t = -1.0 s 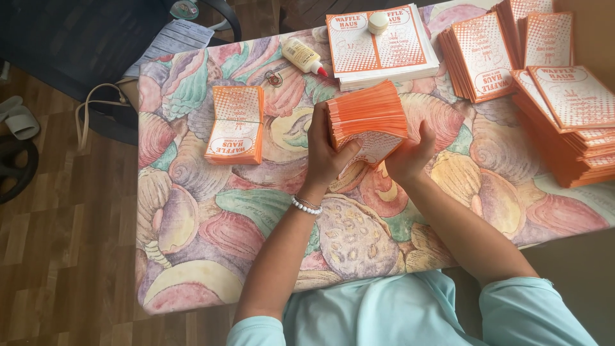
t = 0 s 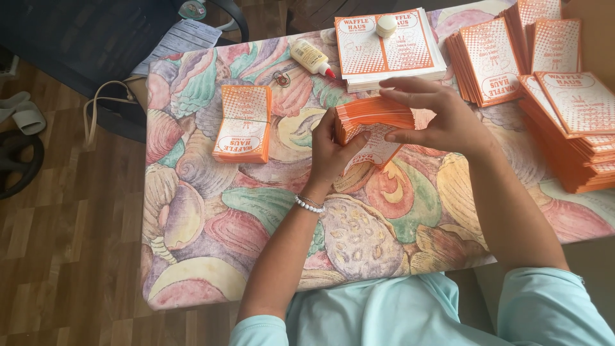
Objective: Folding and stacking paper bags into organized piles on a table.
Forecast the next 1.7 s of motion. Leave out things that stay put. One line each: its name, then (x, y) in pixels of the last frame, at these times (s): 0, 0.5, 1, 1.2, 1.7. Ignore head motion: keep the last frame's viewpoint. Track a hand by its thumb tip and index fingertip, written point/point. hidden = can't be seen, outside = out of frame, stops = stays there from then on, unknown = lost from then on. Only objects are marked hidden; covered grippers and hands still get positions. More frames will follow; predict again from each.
left hand: (368, 136)/(354, 120) (367, 136)/(353, 122) (367, 140)/(350, 113) (378, 142)/(354, 87) (358, 120)/(357, 110)
right hand: (387, 139)/(381, 91) (387, 136)/(382, 103) (387, 122)/(382, 107) (386, 121)/(382, 108) (389, 116)/(385, 98)

